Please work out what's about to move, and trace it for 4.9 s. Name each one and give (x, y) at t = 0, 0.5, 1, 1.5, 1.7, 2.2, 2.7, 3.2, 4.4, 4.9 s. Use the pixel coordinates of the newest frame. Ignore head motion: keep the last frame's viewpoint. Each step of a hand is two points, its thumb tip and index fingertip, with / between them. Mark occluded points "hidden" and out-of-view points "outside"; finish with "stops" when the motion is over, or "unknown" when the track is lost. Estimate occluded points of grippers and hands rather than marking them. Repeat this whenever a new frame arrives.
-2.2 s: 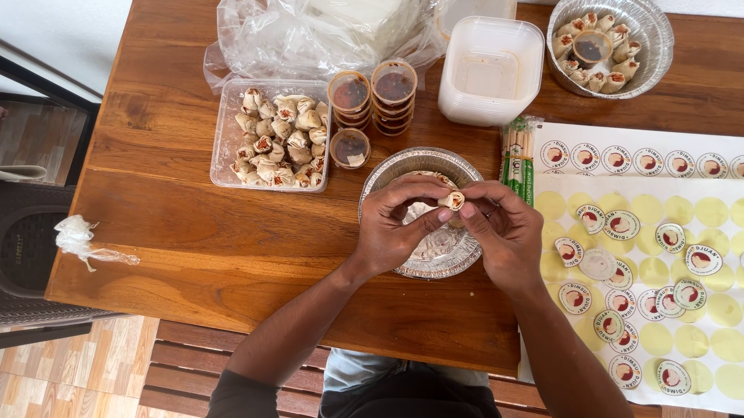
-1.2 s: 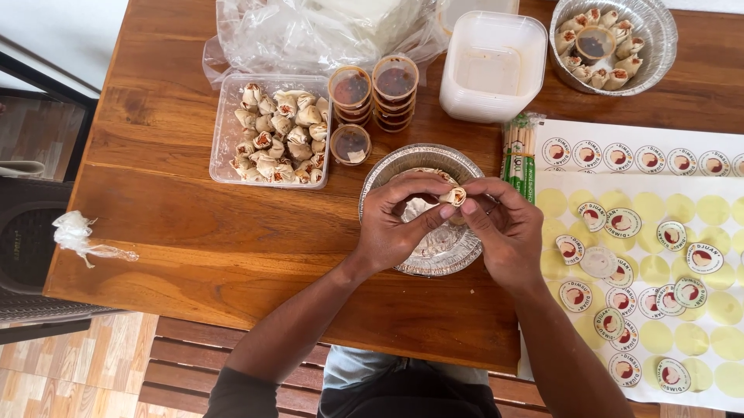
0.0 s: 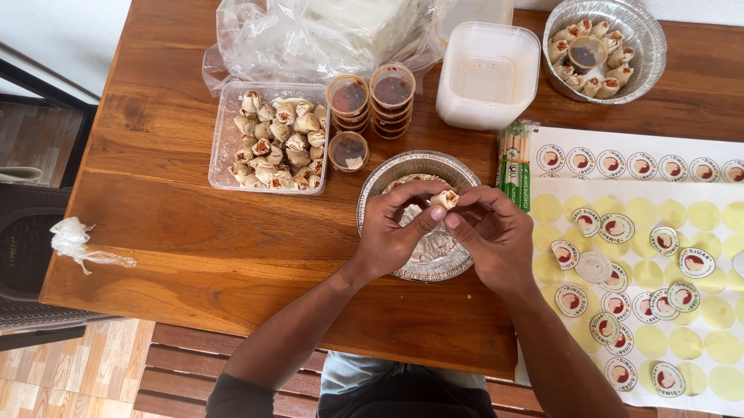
left hand: (447, 208)/(446, 186) (447, 209)/(446, 188) (449, 216)/(453, 195) (447, 215)/(457, 192) (443, 210)/(458, 191) (452, 217)/(453, 190) (457, 220)/(453, 190) (448, 216)/(458, 193) (451, 217)/(456, 192) (442, 212)/(456, 192)
right hand: (453, 215)/(461, 205) (465, 207)/(460, 192) (469, 208)/(458, 199) (464, 206)/(453, 198) (458, 211)/(451, 202) (459, 215)/(460, 201) (463, 212)/(455, 201) stops

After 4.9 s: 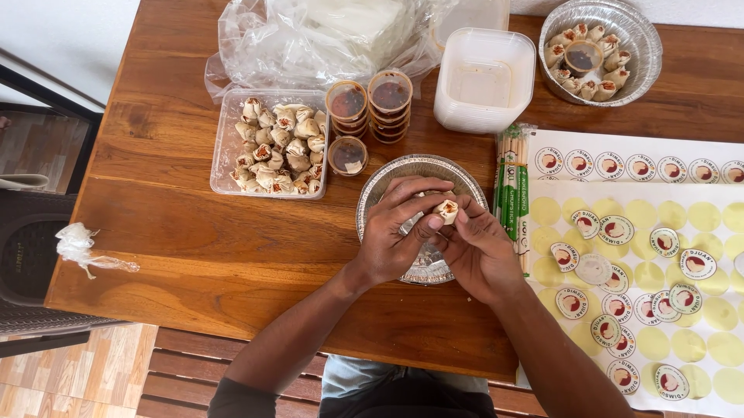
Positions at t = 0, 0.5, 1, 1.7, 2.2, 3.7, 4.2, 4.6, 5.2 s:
dumpling with red topping: (446, 211) (442, 208) (439, 215) (441, 214) (443, 214) hidden hidden hidden (388, 209)
left hand: (441, 215)/(454, 195) (445, 218)/(456, 194) (448, 225)/(459, 201) (450, 224)/(453, 196) (455, 229)/(454, 195) (388, 211)/(391, 200) (386, 216)/(387, 207) (388, 218)/(389, 204) (302, 153)/(307, 151)
right hand: (464, 214)/(455, 209) (458, 214)/(452, 213) (455, 220)/(445, 212) (456, 222)/(452, 211) (457, 220)/(449, 210) (483, 200)/(480, 190) (480, 201)/(478, 189) (472, 205)/(472, 193) (470, 204)/(470, 193)

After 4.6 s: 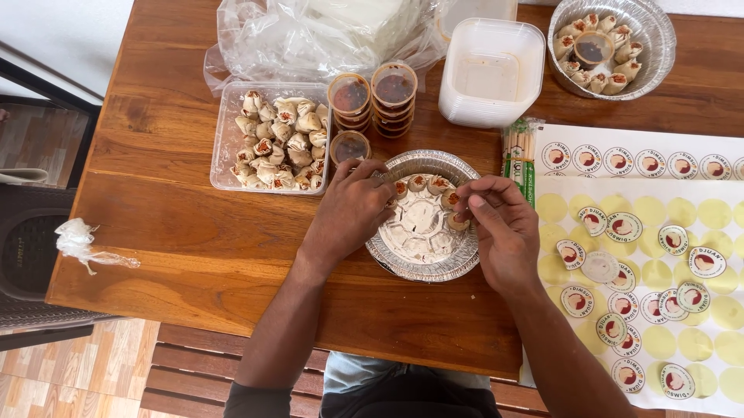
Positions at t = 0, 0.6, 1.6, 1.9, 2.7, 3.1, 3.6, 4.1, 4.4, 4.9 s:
dumpling with red topping: hidden hidden (266, 149) (268, 139) (327, 141) (462, 198) (453, 205) (456, 204) (461, 199) (463, 200)
left hand: (389, 213)/(390, 199) (301, 147)/(307, 145) (278, 160)/(278, 144) (271, 145)/(272, 119) (324, 159)/(325, 121) (460, 210)/(477, 185) (457, 214)/(460, 202) (462, 218)/(463, 190) (468, 224)/(464, 180) (456, 210)/(460, 188)
right hand: (475, 201)/(475, 189) (474, 201)/(474, 189) (473, 202)/(472, 191) (472, 203)/(471, 192) (467, 208)/(463, 195) (477, 202)/(468, 185) (468, 205)/(458, 193) (470, 207)/(464, 194) (465, 213)/(473, 195) (467, 215)/(476, 201)

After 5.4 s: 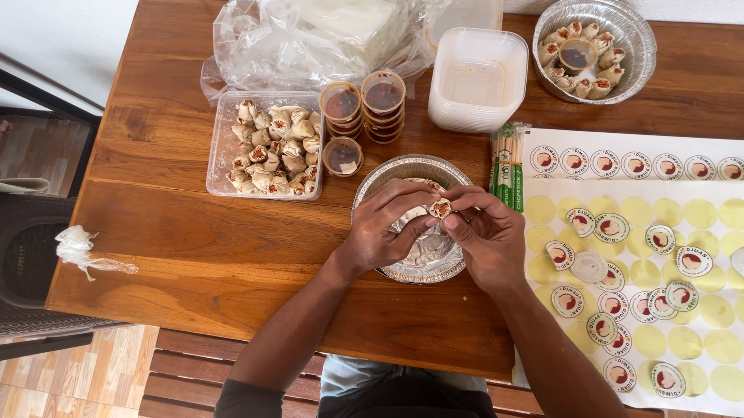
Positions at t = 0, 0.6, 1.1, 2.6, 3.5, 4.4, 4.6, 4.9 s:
right hand: (449, 217)/(456, 208) (453, 214)/(457, 199) (459, 209)/(446, 194) (454, 211)/(451, 197) stops

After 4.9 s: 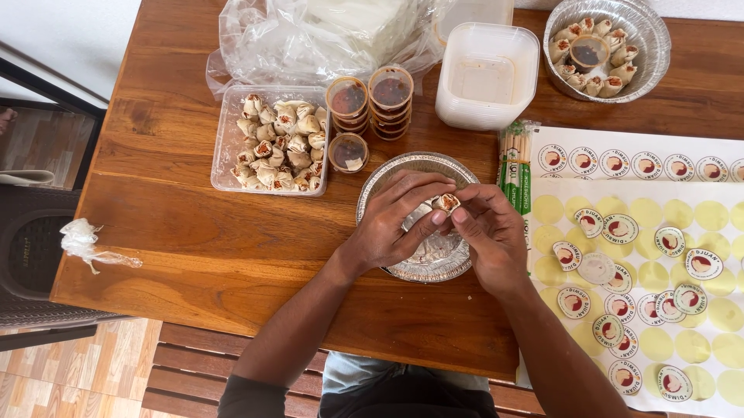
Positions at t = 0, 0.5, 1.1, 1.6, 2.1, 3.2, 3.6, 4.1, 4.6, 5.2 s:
left hand: (446, 212)/(452, 190) (452, 217)/(451, 192) (453, 219)/(450, 193) (454, 218)/(443, 196) (459, 231)/(455, 201) (454, 222)/(449, 195) stops
right hand: (461, 213)/(461, 198) (464, 210)/(461, 194) (464, 209)/(456, 194) (463, 212)/(458, 199) (465, 209)/(462, 201) (462, 212)/(454, 197) (466, 212)/(454, 196) (467, 207)/(447, 195) stops

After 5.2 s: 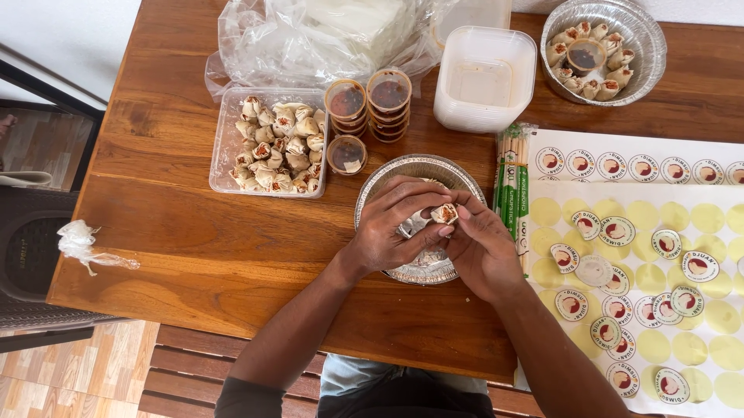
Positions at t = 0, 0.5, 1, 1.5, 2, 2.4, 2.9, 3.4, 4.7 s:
dumpling with red topping: (444, 214) (444, 217) (444, 217) (401, 225) (391, 232) (389, 228) (386, 228) (383, 228) hidden
left hand: (453, 226)/(450, 200) (455, 228)/(451, 203) (456, 229)/(452, 204) (408, 236)/(411, 218) (386, 242)/(393, 224) (388, 243)/(396, 223) (388, 235)/(394, 220) (349, 174)/(356, 163) (425, 215)/(425, 186)
right hand: (464, 210)/(445, 198) (462, 210)/(446, 198) (460, 214)/(450, 197) (460, 207)/(466, 189) (442, 215)/(452, 191) (439, 215)/(448, 191) (446, 219)/(443, 194) (439, 223)/(441, 196) (436, 225)/(448, 196)

